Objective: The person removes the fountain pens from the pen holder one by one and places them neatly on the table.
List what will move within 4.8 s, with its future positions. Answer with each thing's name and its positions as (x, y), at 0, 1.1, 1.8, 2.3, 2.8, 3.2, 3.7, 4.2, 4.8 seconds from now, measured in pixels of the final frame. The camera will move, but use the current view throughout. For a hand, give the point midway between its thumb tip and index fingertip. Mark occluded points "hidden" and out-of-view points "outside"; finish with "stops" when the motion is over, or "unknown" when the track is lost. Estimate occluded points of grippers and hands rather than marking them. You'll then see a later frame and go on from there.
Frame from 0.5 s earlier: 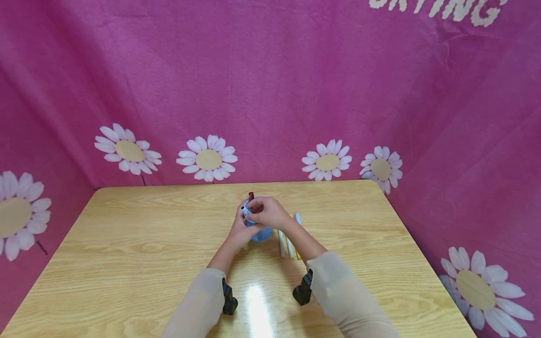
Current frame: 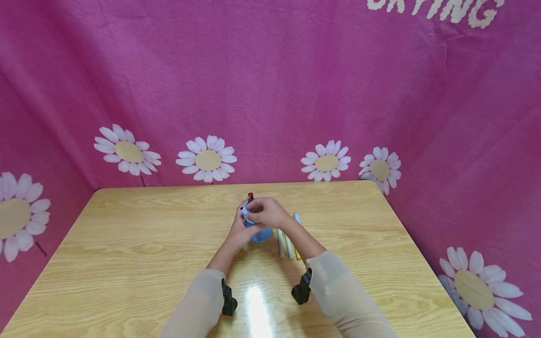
light blue fountain pen: (249, 217) (255, 209) (262, 197) (267, 189) (275, 189) (282, 191) (292, 198) (300, 203) (304, 209)
right hand: (250, 211) (256, 199) (266, 181) (273, 171) (280, 168) (286, 171) (295, 178) (301, 182) (305, 189)

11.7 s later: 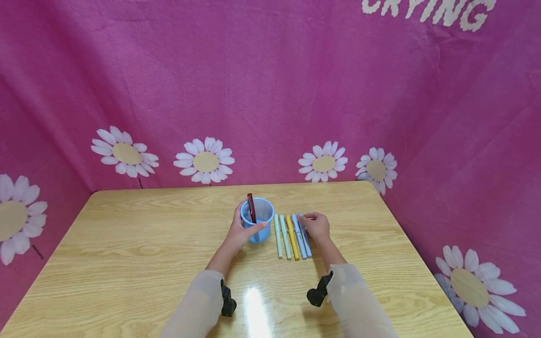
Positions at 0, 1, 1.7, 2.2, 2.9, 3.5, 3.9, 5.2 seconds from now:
right hand: (304, 215) (305, 206) (295, 199) (284, 197) (267, 198) (257, 198) (255, 199) (249, 201)

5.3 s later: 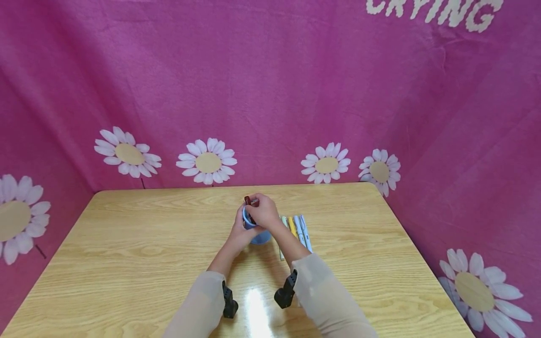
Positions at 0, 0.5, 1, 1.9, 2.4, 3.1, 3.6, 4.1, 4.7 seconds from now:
dark red fountain pen: (251, 213) (255, 210) (259, 206) (265, 199) (270, 195) (279, 193) (288, 195) (298, 201) (307, 207)
right hand: (251, 201) (257, 194) (261, 188) (268, 179) (273, 174) (281, 172) (290, 175) (299, 181) (307, 187)

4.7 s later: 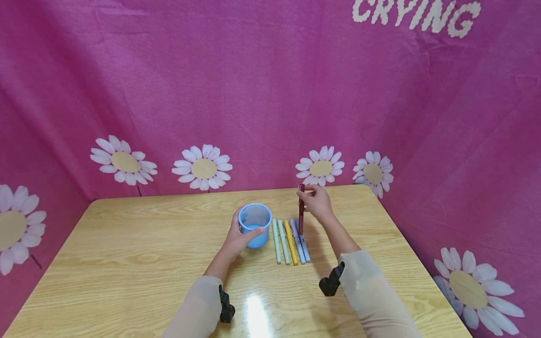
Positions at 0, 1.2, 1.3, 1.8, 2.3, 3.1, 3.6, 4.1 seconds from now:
dark red fountain pen: (302, 209) (311, 224) (311, 224) (313, 229) (313, 234) (311, 237) stops
right hand: (302, 190) (311, 203) (310, 204) (311, 208) (312, 213) (308, 218) stops

